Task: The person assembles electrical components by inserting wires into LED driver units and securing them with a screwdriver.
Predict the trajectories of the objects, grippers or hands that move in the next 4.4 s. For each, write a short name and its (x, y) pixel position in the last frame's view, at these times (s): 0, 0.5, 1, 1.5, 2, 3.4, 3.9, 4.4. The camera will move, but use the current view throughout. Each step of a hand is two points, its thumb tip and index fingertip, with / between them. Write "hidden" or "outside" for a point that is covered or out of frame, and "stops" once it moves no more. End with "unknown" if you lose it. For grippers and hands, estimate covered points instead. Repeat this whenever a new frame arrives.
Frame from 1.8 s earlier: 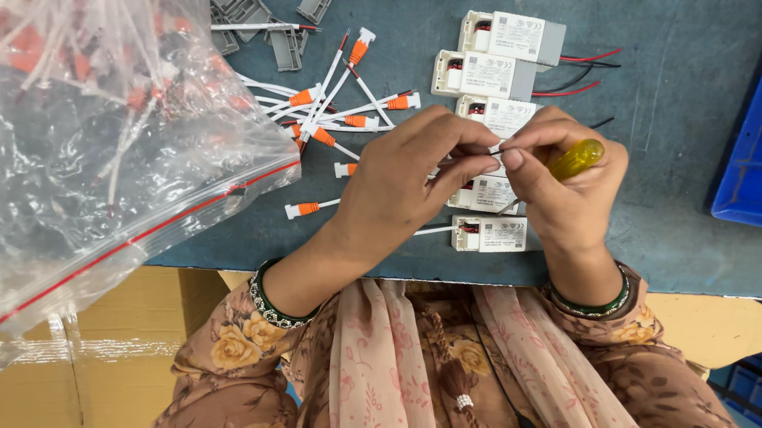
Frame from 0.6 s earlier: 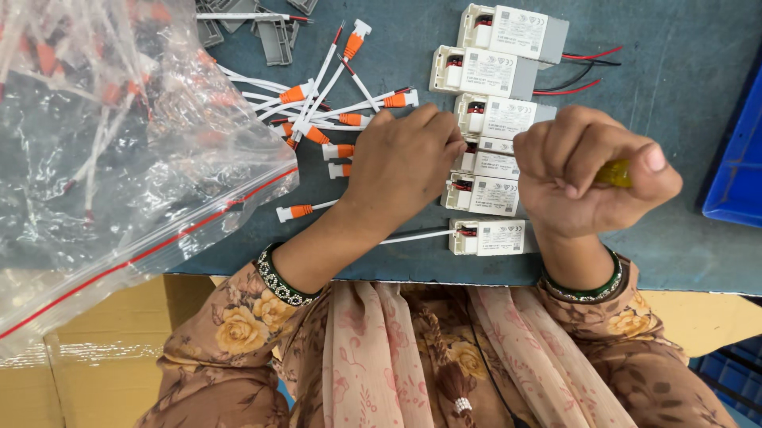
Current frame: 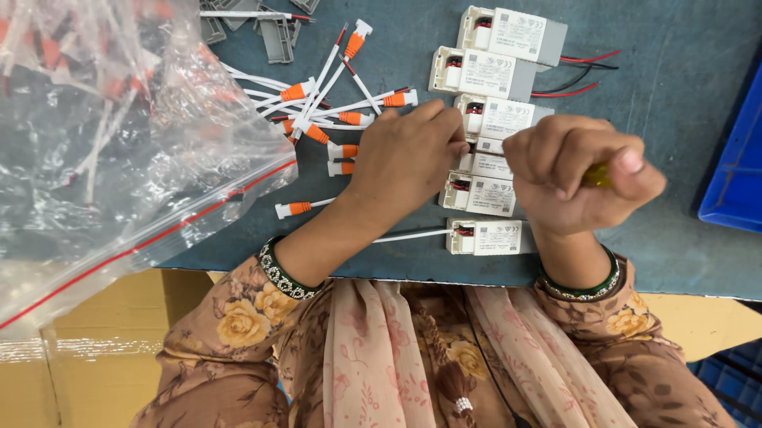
yellow-handled screwdriver: (591, 174) (601, 165) (603, 165) (594, 169) (592, 181) (602, 173) (598, 173) (678, 147)
white cable with orange connector: (357, 151) (395, 127) (435, 102) (438, 120) hidden (456, 154) (381, 147) (358, 166)
left hand: (464, 146)/(451, 141) (468, 143)/(459, 136) (468, 141)/(458, 137) (469, 157)/(472, 148) (477, 156)/(472, 154) (439, 174)/(458, 153) (460, 170)/(464, 157) (449, 170)/(465, 145)
right hand: (639, 150)/(573, 188) (652, 138)/(582, 182) (659, 135)/(587, 180) (641, 145)/(575, 185) (641, 160)/(572, 193) (650, 144)/(582, 188) (647, 146)/(580, 189) (752, 128)/(637, 171)

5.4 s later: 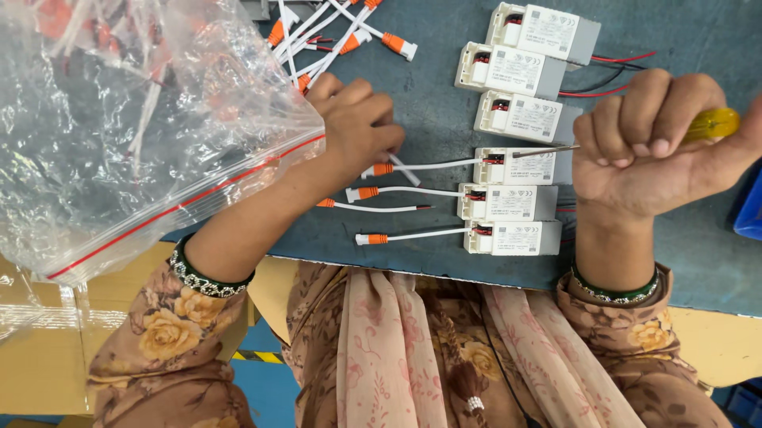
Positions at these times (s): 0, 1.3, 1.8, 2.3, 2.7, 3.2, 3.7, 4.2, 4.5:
yellow-handled screwdriver: (691, 128) (602, 129) (592, 134) (751, 128) (649, 117) (645, 117) (633, 124) (658, 106) (663, 107)
white cable with orange connector: (395, 162) (475, 131) (480, 122) (426, 121) (404, 121) (408, 122) (404, 133) (427, 108) (411, 135)
left hand: (383, 144)/(387, 140) (520, 137)/(518, 110) (521, 121)/(513, 122) (487, 103)/(479, 102) (487, 105)/(476, 104) (488, 110)/(476, 110) (491, 106)/(481, 106) (497, 110)/(488, 101) (501, 115)/(492, 109)
right hand: outside/(661, 154) (548, 111)/(547, 108) (537, 116)/(543, 120) outside/(687, 147) (702, 84)/(622, 138) (704, 83)/(623, 142) (687, 87)/(610, 142) (718, 73)/(629, 135) (725, 72)/(636, 136)

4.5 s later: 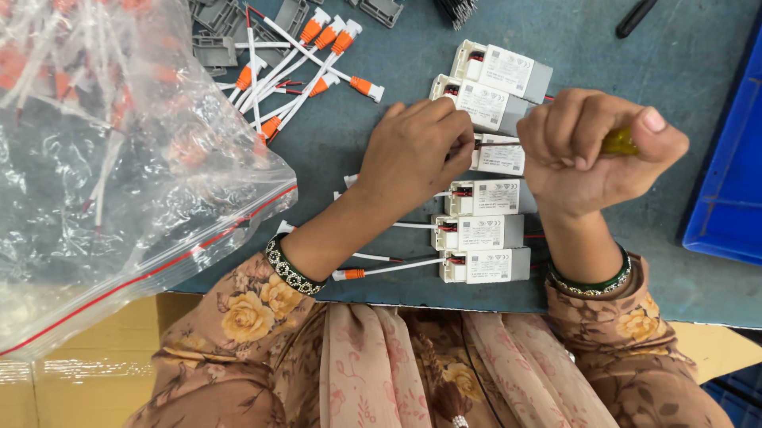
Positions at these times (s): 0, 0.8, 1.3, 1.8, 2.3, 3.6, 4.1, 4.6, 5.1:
yellow-handled screwdriver: (607, 143) (590, 145) (583, 135) (587, 138) (588, 136) (521, 147) (679, 139) (592, 140) (584, 142)
white cable with orange connector: (387, 170) (388, 166) (468, 151) (465, 152) (461, 153) (457, 151) (448, 154) (447, 158) (418, 167)
right hand: (652, 115)/(588, 167) (637, 115)/(575, 168) (626, 105)/(569, 163) (631, 109)/(572, 163) (634, 103)/(571, 160) (487, 157)/(495, 146) outside/(641, 161) (641, 107)/(578, 166) (632, 111)/(568, 165)

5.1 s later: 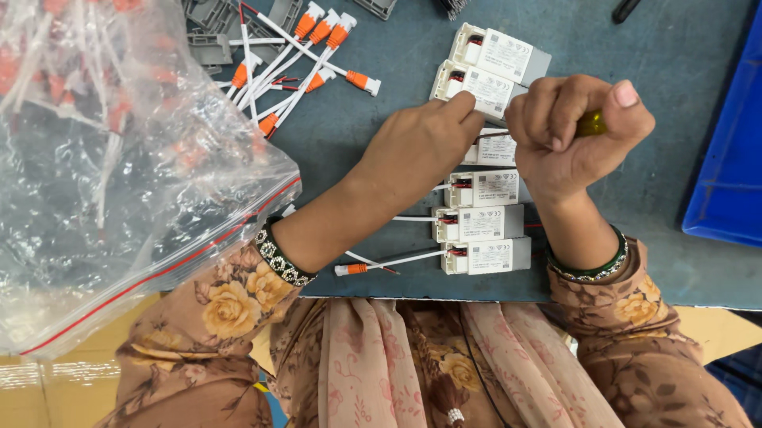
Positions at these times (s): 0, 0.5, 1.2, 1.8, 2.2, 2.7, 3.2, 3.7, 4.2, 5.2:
yellow-handled screwdriver: (583, 125) (581, 130) (582, 131) (665, 113) (631, 120) (621, 115) (562, 122) (563, 121) (574, 118) (519, 82)
white cable with orange connector: (416, 156) (391, 164) (401, 143) (426, 145) (437, 161) stops
white cable with orange connector: (348, 252) (348, 252) (348, 252) (348, 252) (340, 246) (342, 234) (442, 133) (430, 133) (437, 151) (394, 102)
left hand: (468, 134)/(465, 132) (463, 137)/(463, 136) (456, 155)/(460, 141) (428, 154)/(443, 133) (384, 274)/(393, 254) (396, 268)/(389, 262) (482, 129)/(479, 118) (482, 107)/(472, 102) (475, 112)/(485, 125) (448, 85)/(436, 81)
right hand: (633, 91)/(567, 149) (627, 99)/(564, 153) (629, 101)/(566, 155) (750, 94)/(643, 134) (687, 111)/(612, 125) (689, 89)/(600, 123) (503, 102)/(502, 97) (501, 100)/(506, 100) (515, 97)/(517, 94) (508, 74)/(508, 45)

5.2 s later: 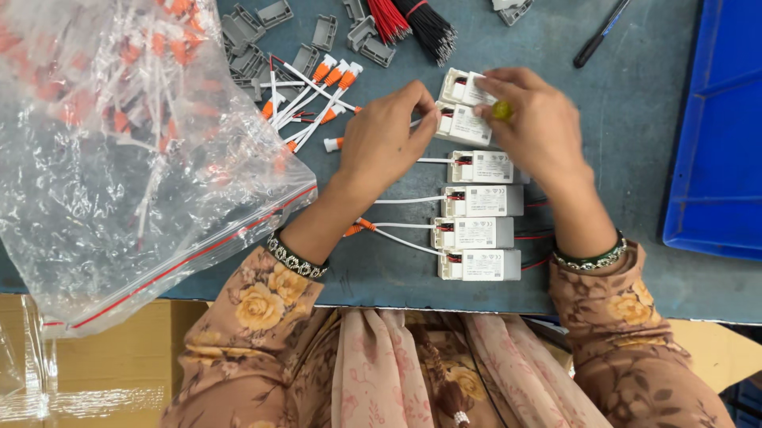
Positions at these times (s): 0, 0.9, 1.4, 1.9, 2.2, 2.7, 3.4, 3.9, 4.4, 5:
yellow-handled screwdriver: (500, 112) (552, 113) (529, 143) (549, 120) (550, 120) (536, 125) (532, 130) (535, 131) (541, 128) (544, 122)
white cable with orange connector: (393, 130) (381, 148) (377, 149) (376, 150) (374, 153) (377, 154) (379, 162) (375, 162) (393, 157) (385, 143)
white and grey LED driver: (480, 90) (471, 115) stops
white and grey LED driver: (476, 126) (471, 154) stops
left hand: (438, 115)/(429, 113) (438, 141)/(426, 139) (438, 142)/(426, 141) (433, 146)/(426, 139) (431, 142)/(426, 139) (438, 141)/(430, 136) (441, 141)/(442, 138) (439, 147)/(431, 138) (432, 155)/(435, 141) (437, 156)/(438, 151)
right hand: (490, 106)/(488, 82) (609, 73)/(541, 140) (558, 111)/(519, 158) (588, 86)/(533, 145) (593, 88)/(539, 146) (579, 91)/(527, 150) (575, 98)/(520, 152) (575, 98)/(521, 152) (586, 96)/(530, 151) (602, 87)/(540, 144)

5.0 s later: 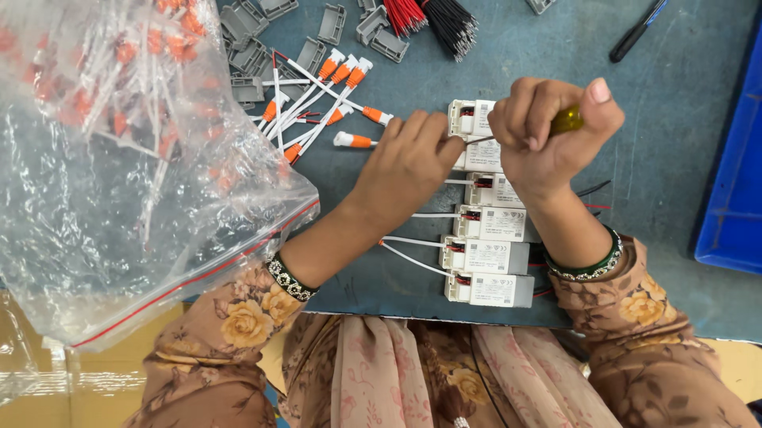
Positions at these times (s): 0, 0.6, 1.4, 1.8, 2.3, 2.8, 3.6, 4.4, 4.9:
yellow-handled screwdriver: (558, 122) (656, 90) (560, 83) (512, 117) (565, 99) (543, 97) (571, 81) (550, 106) (564, 102)
white cable with orange connector: (330, 92) (330, 92) (473, 74) (434, 86) (432, 111) (426, 102) (422, 118) (405, 133) (403, 133)
left hand: (446, 157)/(447, 152) (372, 107)/(385, 90) (324, 72)/(332, 62) (375, 48)/(392, 27) (455, 106)/(468, 91) (454, 88)/(457, 89) (445, 110)/(433, 109) (452, 120)/(441, 118) (447, 121)/(440, 118)
right hand: (621, 86)/(554, 145) (749, 52)/(628, 126) (505, 84)/(490, 70) (468, 119)/(460, 101) (489, 85)/(494, 79) (482, 85)/(487, 82) (613, 33)/(555, 106) (578, 72)/(539, 128) (598, 67)/(551, 124)

